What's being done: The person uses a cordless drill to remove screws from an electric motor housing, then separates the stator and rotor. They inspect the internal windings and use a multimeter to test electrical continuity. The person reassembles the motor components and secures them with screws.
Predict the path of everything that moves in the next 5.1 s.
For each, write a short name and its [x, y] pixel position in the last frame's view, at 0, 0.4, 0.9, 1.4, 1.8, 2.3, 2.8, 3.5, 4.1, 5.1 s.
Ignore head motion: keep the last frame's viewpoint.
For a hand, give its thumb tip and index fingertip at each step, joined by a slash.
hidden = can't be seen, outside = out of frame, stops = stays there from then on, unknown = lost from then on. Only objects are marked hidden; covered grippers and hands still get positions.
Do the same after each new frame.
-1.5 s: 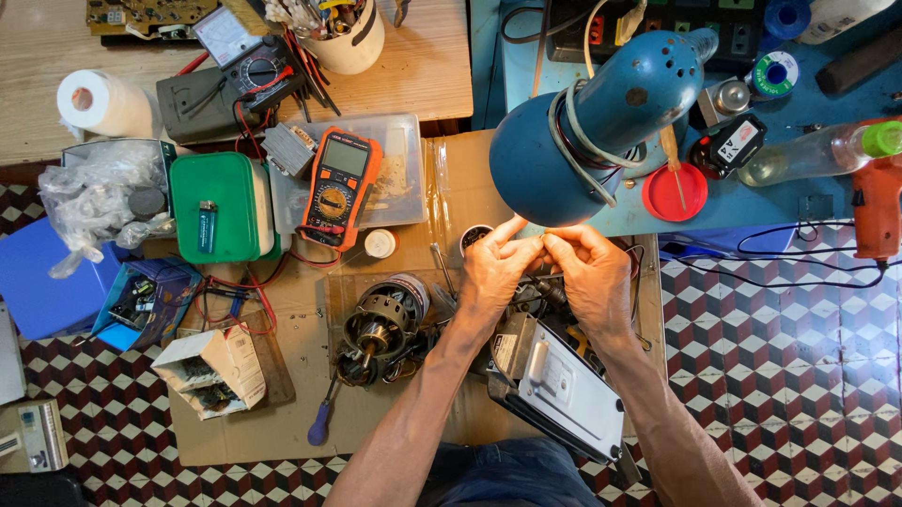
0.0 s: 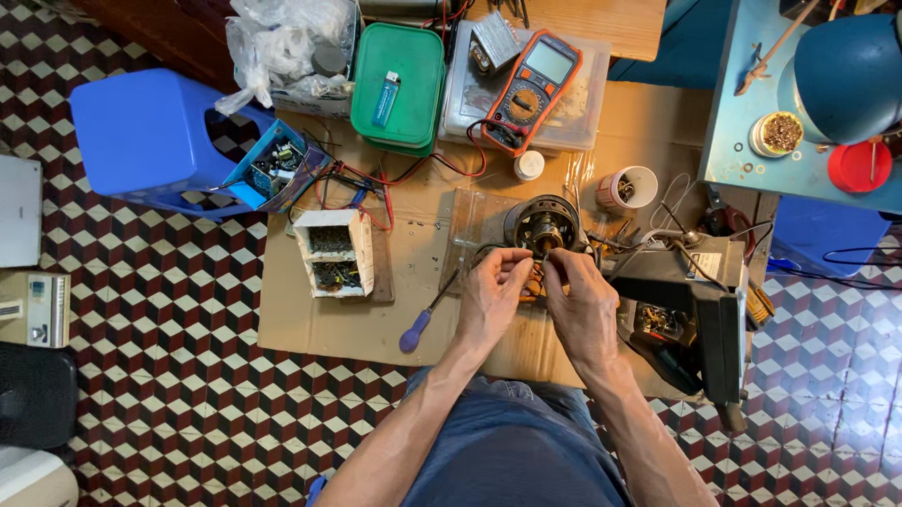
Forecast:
clear plastic oil bottle with green cap: outside outside outside outside outside outside outside [705, 357] [640, 339] [616, 383]
left hand: [527, 263]/[527, 257] [535, 263]/[535, 258] [539, 268]/[537, 245] [539, 272]/[544, 257] [510, 268]/[514, 246] [434, 266]/[454, 265] [509, 245]/[508, 233] [569, 241]/[566, 231] [532, 237]/[536, 217] [544, 282]/[548, 257]
right hand: [546, 266]/[555, 251] [547, 271]/[557, 256] [557, 278]/[575, 256] [601, 351]/[628, 331] [783, 334]/[788, 320] [895, 127]/outside unknown

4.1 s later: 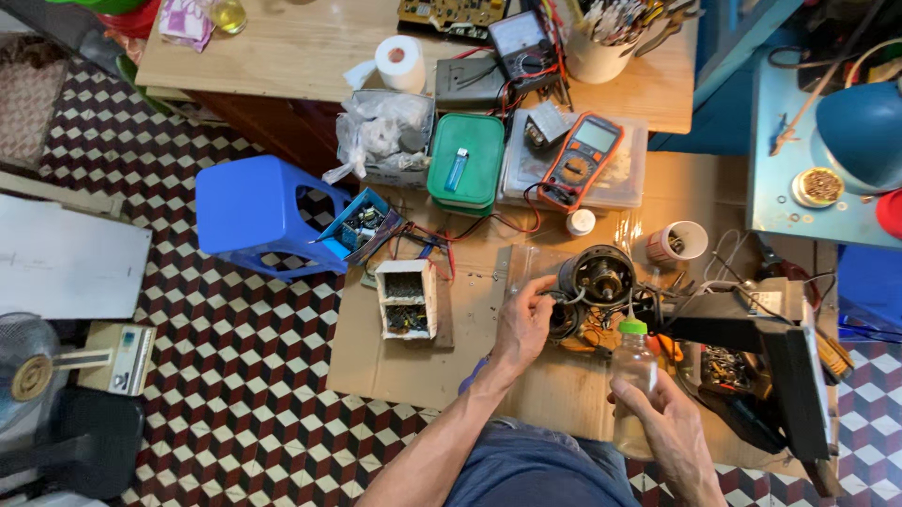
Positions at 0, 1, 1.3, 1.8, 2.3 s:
clear plastic oil bottle with green cap: [633, 383] [614, 427] [613, 428] [617, 430] outside
left hand: [546, 298]/[551, 280] [558, 339]/[561, 316] [557, 340]/[559, 315] [556, 340]/[557, 318] [537, 342]/[537, 317]
right hand: [621, 384]/[619, 374] [603, 411]/[589, 427] [603, 412]/[589, 425] [606, 414]/[591, 427] [876, 475]/[890, 450]

